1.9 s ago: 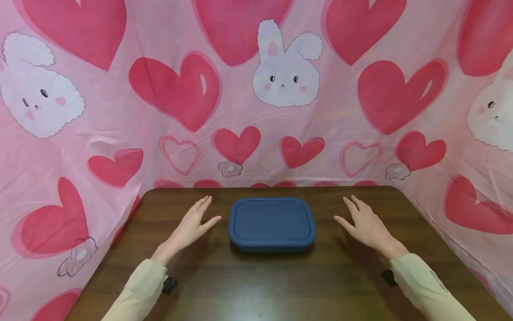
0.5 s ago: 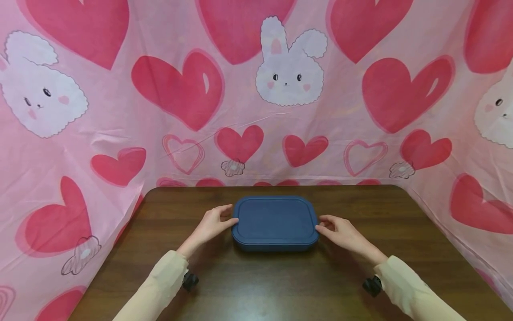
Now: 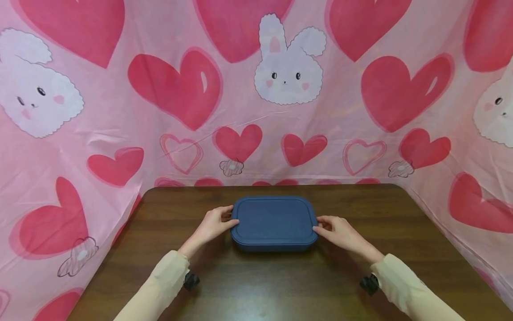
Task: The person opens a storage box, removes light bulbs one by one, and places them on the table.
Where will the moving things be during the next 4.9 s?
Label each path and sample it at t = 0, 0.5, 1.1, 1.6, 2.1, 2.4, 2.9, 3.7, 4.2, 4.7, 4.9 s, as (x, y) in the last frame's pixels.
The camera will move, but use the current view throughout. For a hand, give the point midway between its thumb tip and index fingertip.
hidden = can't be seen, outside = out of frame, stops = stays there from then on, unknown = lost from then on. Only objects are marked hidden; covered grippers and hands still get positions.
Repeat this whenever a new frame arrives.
blue box lid: (274, 221) (275, 220) (274, 218) (265, 217) (250, 217) (241, 219) (223, 219) (197, 223) (183, 228) (176, 233) (173, 235)
left hand: (235, 215) (236, 215) (234, 214) (224, 212) (210, 212) (201, 213) (182, 214) (155, 218) (139, 223) (131, 228) (129, 229)
right hand: (315, 228) (315, 227) (316, 223) (308, 223) (292, 225) (283, 229) (265, 230) (240, 236) (224, 241) (216, 246) (212, 250)

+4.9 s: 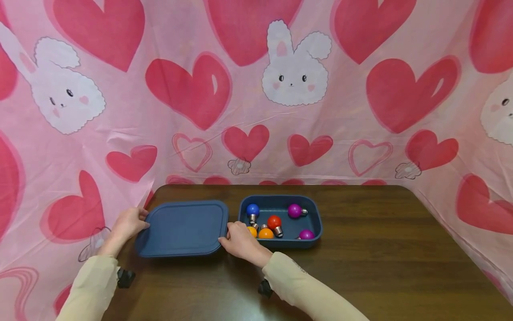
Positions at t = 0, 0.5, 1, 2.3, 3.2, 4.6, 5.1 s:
blue box lid: (184, 228) (181, 234) (182, 240) stops
right hand: (220, 243) (216, 252) (220, 260) (220, 259) (236, 235) (275, 224) (272, 225)

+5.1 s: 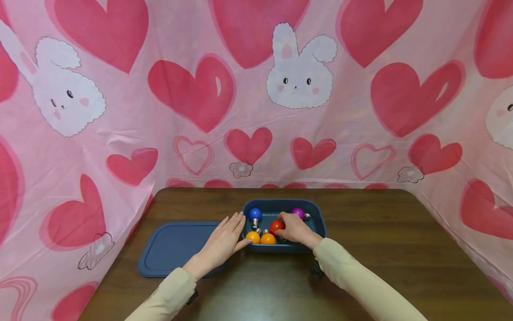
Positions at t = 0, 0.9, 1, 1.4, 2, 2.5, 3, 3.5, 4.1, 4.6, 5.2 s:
red light bulb: (277, 227) (294, 209) (300, 206) (323, 202) (342, 212) (345, 218) stops
right hand: (276, 229) (295, 209) (301, 206) (325, 202) (345, 212) (349, 219) (349, 220) (350, 219) (351, 215) (331, 204) (304, 210)

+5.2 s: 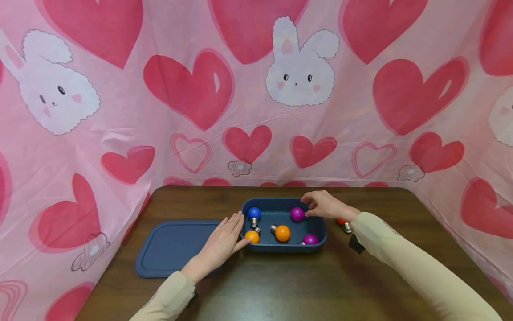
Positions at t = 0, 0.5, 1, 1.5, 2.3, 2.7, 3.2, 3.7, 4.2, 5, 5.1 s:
purple light bulb: (298, 214) (297, 214) (298, 219) (299, 217) (312, 200) (325, 197) (341, 200) (355, 206) (360, 212) (360, 219) (360, 219)
right hand: (304, 210) (299, 215) (298, 221) (298, 219) (311, 202) (323, 199) (341, 200) (357, 207) (362, 215) (364, 221) (364, 221)

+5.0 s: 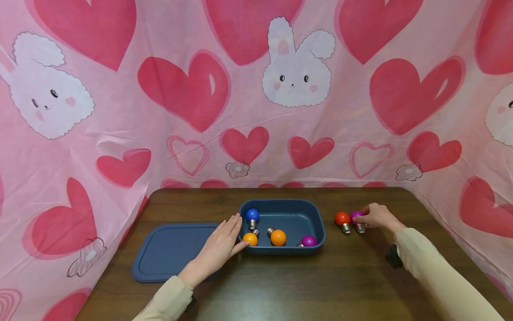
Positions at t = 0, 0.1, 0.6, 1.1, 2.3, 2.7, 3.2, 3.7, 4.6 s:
right hand: (362, 221) (362, 221) (364, 221) (365, 218) (337, 208) (320, 212) (302, 222) (286, 231) (275, 239)

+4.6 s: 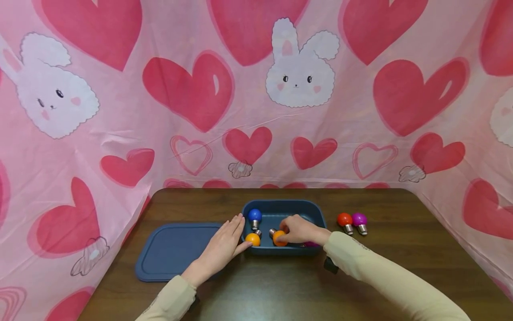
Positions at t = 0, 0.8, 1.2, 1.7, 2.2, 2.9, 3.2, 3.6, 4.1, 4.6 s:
orange light bulb: (279, 237) (287, 231) (298, 224) (314, 216) (334, 208) (358, 207) (366, 210) (373, 214) (378, 220) (376, 225)
right hand: (278, 239) (286, 233) (297, 225) (316, 217) (336, 209) (361, 208) (369, 211) (378, 215) (383, 221) (381, 224)

